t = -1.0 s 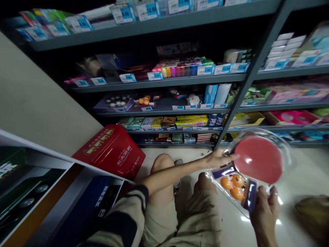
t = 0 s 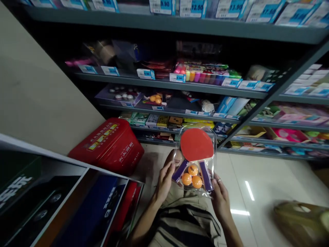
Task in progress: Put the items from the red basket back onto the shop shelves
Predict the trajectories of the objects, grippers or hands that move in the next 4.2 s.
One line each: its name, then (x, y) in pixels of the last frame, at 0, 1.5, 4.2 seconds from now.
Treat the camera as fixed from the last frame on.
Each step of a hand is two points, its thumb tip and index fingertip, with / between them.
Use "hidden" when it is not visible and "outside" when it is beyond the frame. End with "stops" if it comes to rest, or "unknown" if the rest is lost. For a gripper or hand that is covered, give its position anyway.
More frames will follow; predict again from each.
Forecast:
packaged table tennis paddle and ball set: (195, 158) (153, 95) (160, 93)
left hand: (175, 161)/(180, 161) (144, 94)/(144, 97) unknown

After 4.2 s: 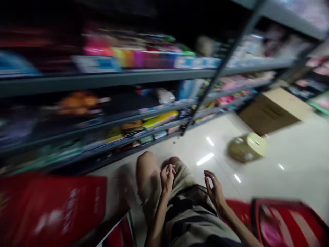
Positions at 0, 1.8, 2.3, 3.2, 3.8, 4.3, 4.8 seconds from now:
pink and white cat toy: hidden hidden (211, 168) (202, 175) (212, 172) (217, 168) (239, 149)

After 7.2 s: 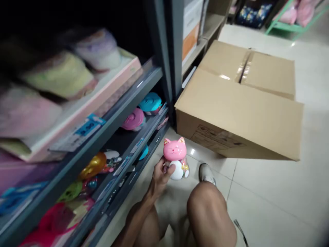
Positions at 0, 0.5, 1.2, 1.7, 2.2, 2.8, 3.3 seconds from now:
pink and white cat toy: (176, 158) (152, 178) (156, 173) (134, 146) (124, 135) (126, 136) (127, 135)
left hand: (174, 167)/(174, 160) (153, 190)/(155, 175) (164, 190)/(152, 172) (145, 155)/(138, 151) unknown

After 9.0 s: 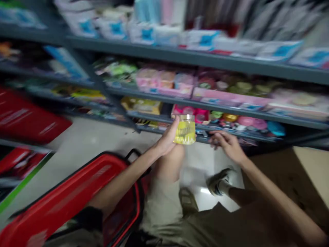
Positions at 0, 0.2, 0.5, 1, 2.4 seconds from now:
clear jar with yellow contents: (185, 130) (230, 128) (250, 127) (248, 119) (247, 115)
left hand: (177, 115)/(193, 124) (229, 117)/(231, 123) (248, 124)/(244, 122) (246, 117)/(245, 122) (246, 122)/(240, 113)
right hand: (218, 134)/(212, 134) (233, 130)/(227, 126) (255, 129)/(254, 125) (257, 121)/(250, 118) (251, 123)/(253, 115)

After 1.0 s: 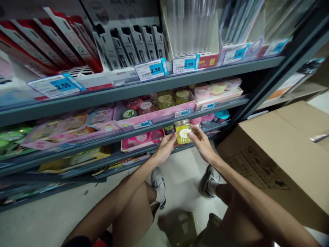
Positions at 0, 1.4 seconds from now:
clear jar with yellow contents: (184, 132) (176, 134)
left hand: (178, 134)/(184, 134) (175, 143)/(172, 131)
right hand: (189, 133)/(187, 128) (179, 143)/(183, 129)

